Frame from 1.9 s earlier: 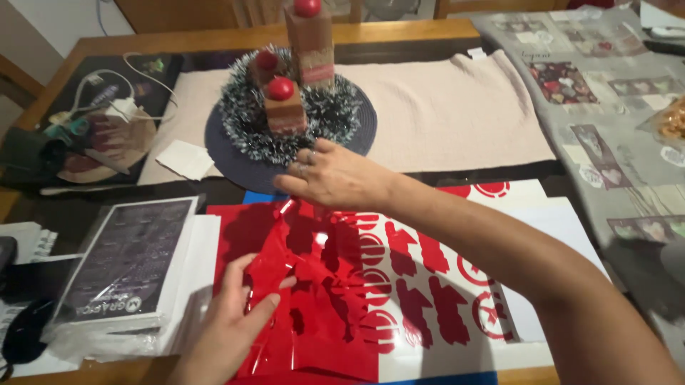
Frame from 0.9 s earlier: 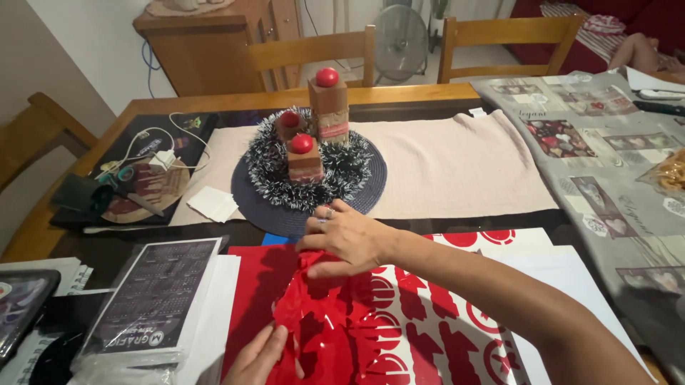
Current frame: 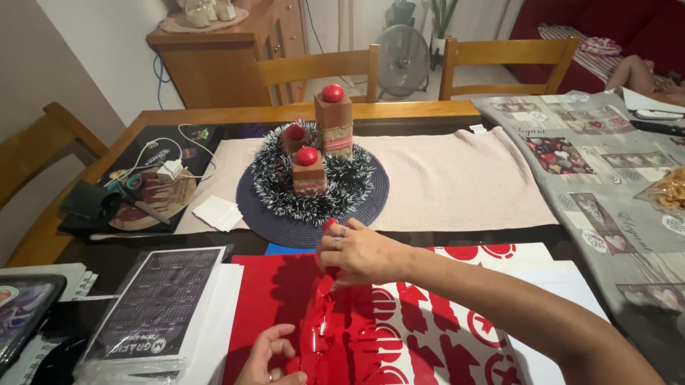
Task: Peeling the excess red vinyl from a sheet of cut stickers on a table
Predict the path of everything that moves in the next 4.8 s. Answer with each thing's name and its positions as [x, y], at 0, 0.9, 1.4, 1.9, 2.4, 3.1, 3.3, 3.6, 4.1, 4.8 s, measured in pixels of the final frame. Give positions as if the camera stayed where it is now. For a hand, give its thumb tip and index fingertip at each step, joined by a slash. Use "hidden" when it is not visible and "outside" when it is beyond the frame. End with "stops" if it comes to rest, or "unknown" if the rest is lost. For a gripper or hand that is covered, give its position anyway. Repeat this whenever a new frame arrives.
crumpled excess red vinyl: [324, 319] [332, 326] [332, 330] [333, 338] [338, 327] [337, 332] [339, 337] [341, 337] [341, 340] [351, 342]
left hand: [305, 373]/[292, 328] [322, 366]/[332, 348] [324, 363]/[330, 344] [331, 365]/[333, 345] [344, 363]/[340, 335] [339, 372]/[340, 366] [347, 378]/[342, 355] [348, 368]/[340, 353] [338, 363]/[318, 363] [354, 372]/[351, 372]
right hand: [333, 289]/[326, 267] [330, 274]/[323, 270] [335, 290]/[331, 273] [350, 289]/[333, 275] [355, 275]/[337, 270] [354, 281]/[325, 269] [352, 278]/[333, 271] [346, 270]/[337, 268] [353, 279]/[338, 271] [351, 282]/[340, 283]

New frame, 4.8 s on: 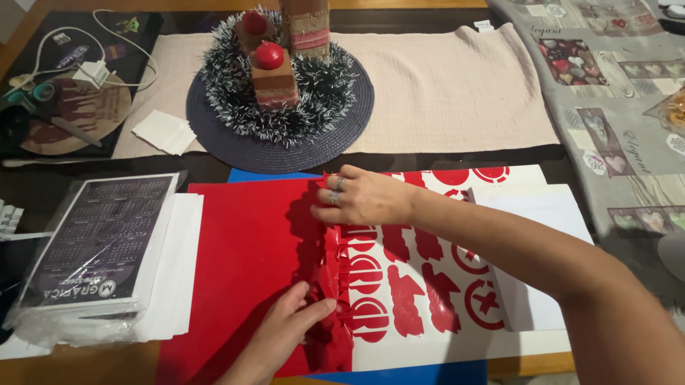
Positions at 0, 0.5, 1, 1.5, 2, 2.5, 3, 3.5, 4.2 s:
left hand: [333, 300]/[330, 298] [330, 302]/[326, 275] [342, 269]/[334, 260] [342, 273]/[337, 256] [333, 271]/[332, 252] [336, 266]/[330, 249] [336, 247]/[331, 233] [337, 237]/[327, 230] [331, 240]/[327, 233]
right hand: [329, 208]/[317, 210] [331, 219]/[316, 220] [332, 212]/[304, 203] [373, 181]/[366, 150] [363, 250]/[354, 202] [363, 250]/[355, 203] [363, 250]/[350, 207] [364, 252]/[351, 209] [359, 218]/[351, 199]

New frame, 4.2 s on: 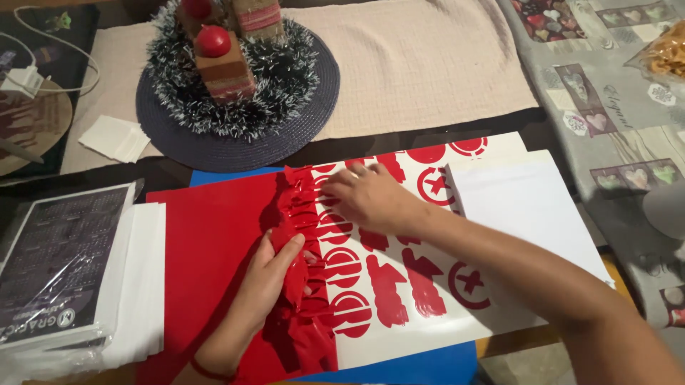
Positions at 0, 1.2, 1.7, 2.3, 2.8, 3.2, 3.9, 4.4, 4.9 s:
left hand: [300, 237]/[298, 229] [293, 238]/[298, 225] [291, 236]/[294, 219] [289, 221]/[297, 210] [289, 220]/[301, 210] [285, 218]/[290, 205] [289, 216]/[290, 200] [285, 219]/[285, 203] [289, 216]/[272, 209]
right hand: [331, 209]/[321, 189] [331, 175]/[313, 178] [329, 182]/[308, 186] [336, 175]/[319, 179] [327, 193]/[311, 185] [334, 191]/[314, 180] [332, 240]/[323, 198] [338, 236]/[330, 216] [328, 241]/[324, 213]

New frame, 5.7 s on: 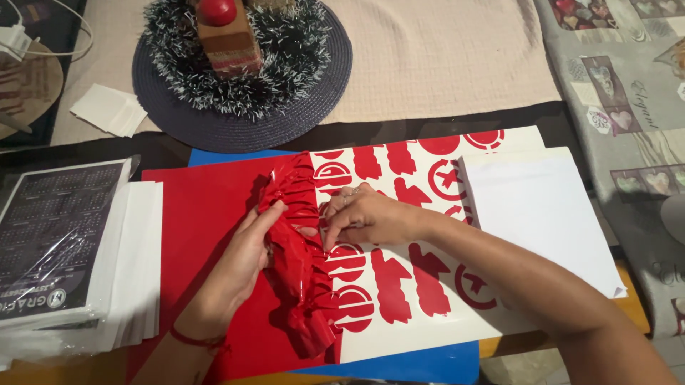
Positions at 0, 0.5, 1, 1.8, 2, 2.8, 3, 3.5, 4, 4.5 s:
left hand: [292, 194]/[290, 191] [287, 197]/[290, 196] [292, 194]/[281, 191] [282, 190]/[283, 193] [276, 192]/[288, 199] [289, 191]/[292, 189] [292, 190]/[293, 187] [308, 248]/[297, 209] [290, 274]/[295, 258] [287, 255]/[290, 233]
right hand: [334, 240]/[322, 250] [338, 239]/[325, 253] [337, 250]/[333, 250] [349, 290]/[331, 304] [347, 284]/[329, 302] [330, 307]/[336, 295] [326, 302]/[338, 294] [348, 254]/[344, 265] [355, 272]/[348, 277] [361, 304]/[351, 315]

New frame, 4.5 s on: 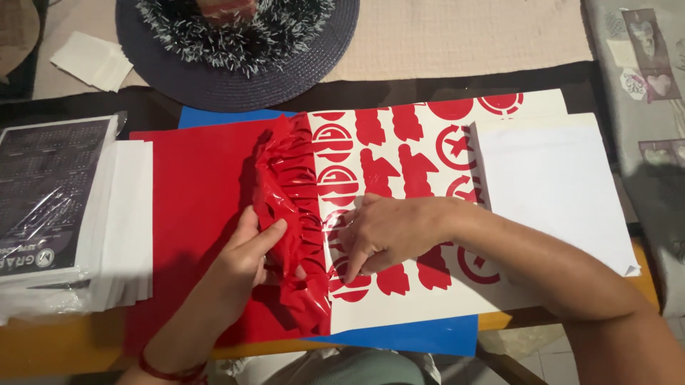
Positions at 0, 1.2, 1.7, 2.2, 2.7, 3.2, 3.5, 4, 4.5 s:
left hand: [283, 224]/[288, 201] [278, 220]/[287, 204] [275, 221]/[283, 211] [277, 219]/[285, 205] [272, 218]/[283, 207] [295, 218]/[302, 211] [295, 219]/[304, 218] [293, 220]/[297, 237] [288, 214]/[296, 231]
right hand: [360, 276]/[349, 286] [357, 265]/[343, 271] [358, 272]/[336, 279] [358, 273]/[325, 280] [361, 251]/[352, 263] [363, 223]/[338, 227] [351, 237]/[328, 233] [352, 238]/[327, 221] [353, 238]/[332, 228]

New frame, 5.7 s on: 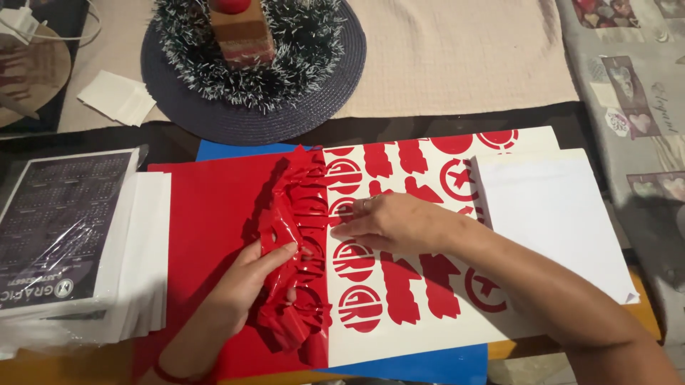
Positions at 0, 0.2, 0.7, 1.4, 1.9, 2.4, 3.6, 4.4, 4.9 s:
crumpled excess red vinyl: [291, 248] [291, 249] [281, 252] [283, 258] [286, 247] [283, 246] [231, 257] [196, 261] [203, 258]
left hand: [295, 246]/[301, 250] [295, 244]/[304, 239] [279, 249]/[293, 241] [289, 216]/[299, 209] [286, 211]/[295, 199] [280, 209]/[282, 193] [186, 260]/[217, 214] [181, 215]/[179, 195] [191, 228]/[188, 214]
right hand: [356, 243]/[331, 233] [357, 243]/[330, 232] [353, 240]/[331, 233] [345, 208]/[333, 187] [343, 215]/[329, 188] [343, 219]/[319, 184] [346, 213]/[339, 185] [351, 211]/[344, 184] [224, 188]/[202, 139]

